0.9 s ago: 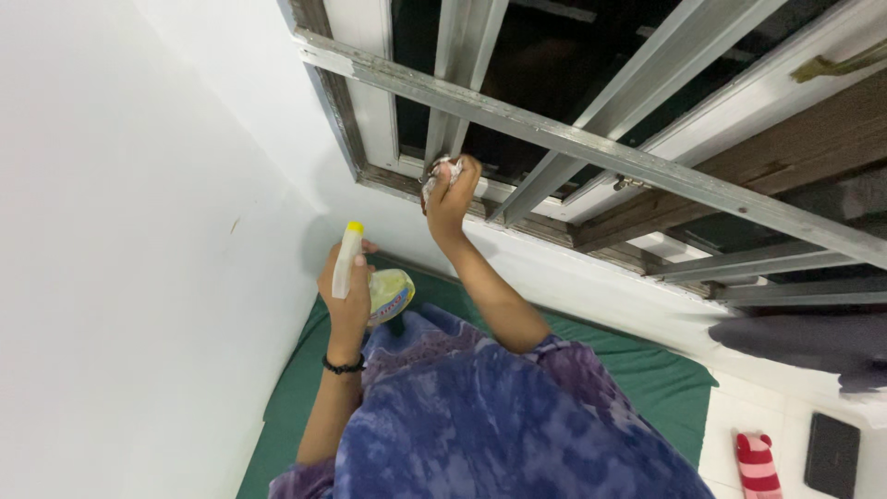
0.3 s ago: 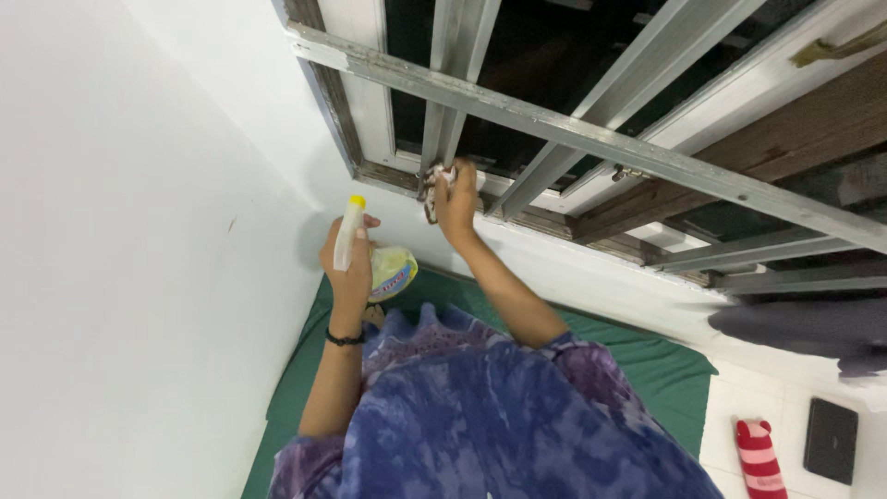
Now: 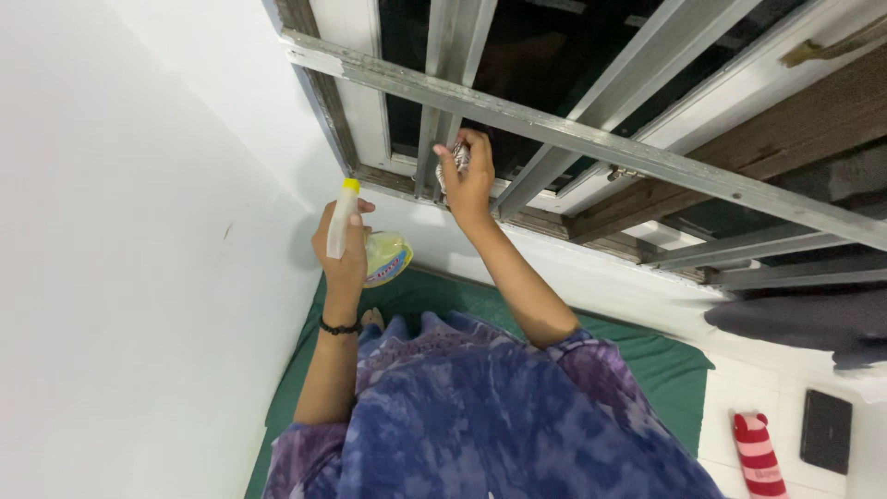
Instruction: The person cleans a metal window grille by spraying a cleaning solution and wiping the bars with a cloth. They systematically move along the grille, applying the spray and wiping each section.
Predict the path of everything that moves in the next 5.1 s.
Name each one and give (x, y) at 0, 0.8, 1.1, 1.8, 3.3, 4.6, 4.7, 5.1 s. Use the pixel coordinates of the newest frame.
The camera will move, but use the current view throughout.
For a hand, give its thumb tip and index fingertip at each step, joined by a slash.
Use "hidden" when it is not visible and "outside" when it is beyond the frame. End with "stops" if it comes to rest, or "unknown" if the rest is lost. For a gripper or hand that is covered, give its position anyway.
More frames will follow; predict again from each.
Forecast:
yellow spray bottle: (373, 249) (397, 228) (409, 227) (393, 246) (383, 252) (393, 253) stops
brown and white cloth: (452, 166) (480, 217) (483, 128) (457, 170) (443, 176) (432, 161) (431, 164) (437, 135)
left hand: (354, 212)/(362, 202) (387, 187)/(394, 176) (399, 187)/(405, 176) (379, 208)/(385, 199) (365, 216)/(373, 206) (379, 214)/(386, 206) stops
right hand: (437, 148)/(459, 135) (488, 205)/(489, 187) (466, 169)/(459, 146) (425, 192)/(418, 176) (454, 187)/(457, 163) (440, 180)/(433, 166) (439, 181)/(431, 170) (448, 150)/(443, 137)

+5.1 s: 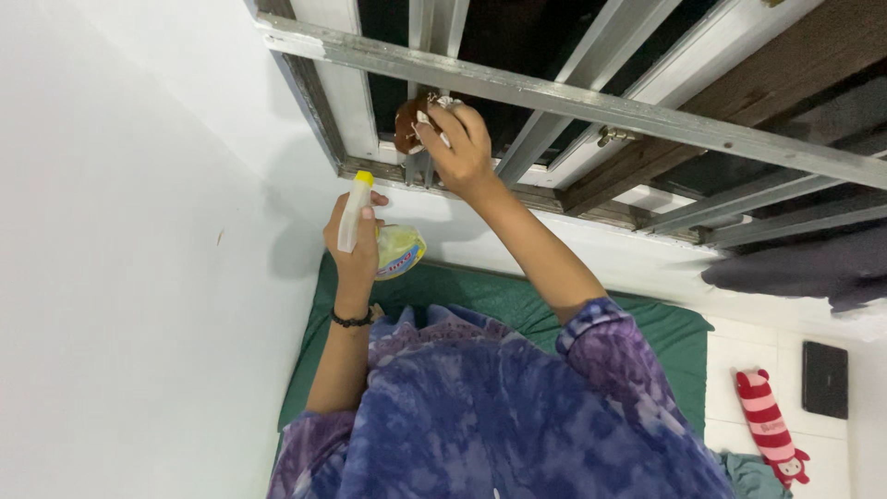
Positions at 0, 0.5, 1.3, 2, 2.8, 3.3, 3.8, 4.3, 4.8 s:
yellow spray bottle: (384, 241) (379, 241) (376, 240) (369, 244) (373, 240) (370, 240) stops
brown and white cloth: (417, 122) (407, 130) (397, 155) (446, 224) (455, 197) (399, 199) (411, 227) (420, 109) (411, 123)
left hand: (367, 205)/(374, 193) (360, 204)/(367, 193) (355, 202)/(362, 190) (345, 207)/(352, 194) (349, 203)/(357, 190) (344, 205)/(348, 192) (331, 206)/(336, 197) (342, 206)/(346, 193) (341, 204)/(346, 193)
right hand: (430, 136)/(424, 123) (414, 152)/(409, 128) (411, 164)/(406, 147) (431, 217)/(426, 200) (453, 201)/(460, 187) (408, 209)/(400, 195) (418, 231)/(414, 220) (435, 122)/(435, 106) (421, 166)/(421, 115)

